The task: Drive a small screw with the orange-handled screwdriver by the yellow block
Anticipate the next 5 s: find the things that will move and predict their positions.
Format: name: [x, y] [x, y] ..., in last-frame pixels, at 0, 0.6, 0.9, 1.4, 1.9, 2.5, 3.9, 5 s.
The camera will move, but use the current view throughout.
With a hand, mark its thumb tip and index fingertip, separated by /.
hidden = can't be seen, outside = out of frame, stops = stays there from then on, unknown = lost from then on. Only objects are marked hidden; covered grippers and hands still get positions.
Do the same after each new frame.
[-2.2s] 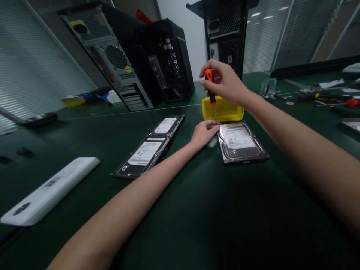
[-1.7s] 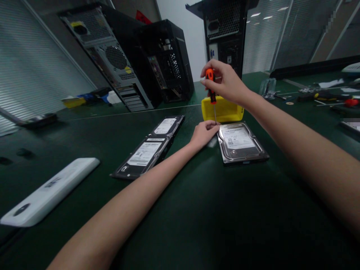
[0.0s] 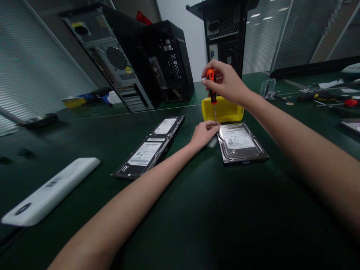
right hand: [201, 83]/[203, 79] [202, 84]/[203, 79] [200, 86]/[203, 80] [205, 73]/[205, 79] [205, 71]/[205, 78] [204, 71]/[204, 78] [210, 68]/[203, 76] [204, 78]/[203, 75]

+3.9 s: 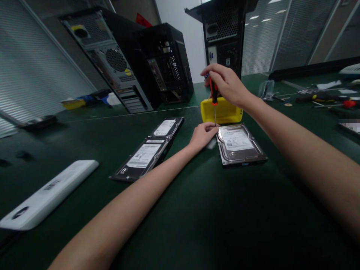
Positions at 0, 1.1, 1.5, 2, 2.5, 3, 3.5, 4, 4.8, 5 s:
right hand: [209, 70]/[202, 78] [203, 80]/[202, 77] [210, 73]/[202, 76] [205, 80]/[203, 76] [206, 78]/[207, 81] [206, 78]/[207, 80] [208, 75]/[205, 79] [209, 74]/[207, 81] [206, 81]/[209, 80] [205, 88]/[209, 79]

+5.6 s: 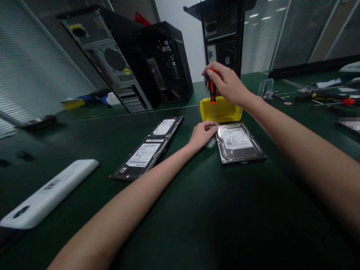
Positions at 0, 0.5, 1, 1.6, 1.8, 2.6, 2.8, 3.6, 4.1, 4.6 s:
right hand: [208, 71]/[203, 77] [205, 72]/[204, 78] [204, 75]/[207, 80] [204, 75]/[209, 81] [205, 74]/[210, 81] [206, 75]/[212, 80] stops

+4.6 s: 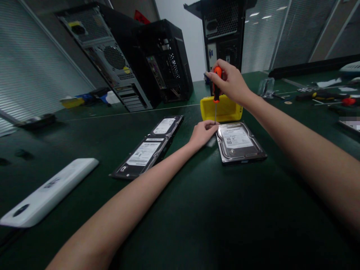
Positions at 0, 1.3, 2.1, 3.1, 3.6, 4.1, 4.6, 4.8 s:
right hand: [206, 74]/[213, 79] [206, 77]/[209, 79] [204, 79]/[202, 70] [207, 73]/[205, 77] [205, 76]/[206, 79] [210, 70]/[202, 74] [207, 73]/[207, 78] [207, 73]/[209, 79]

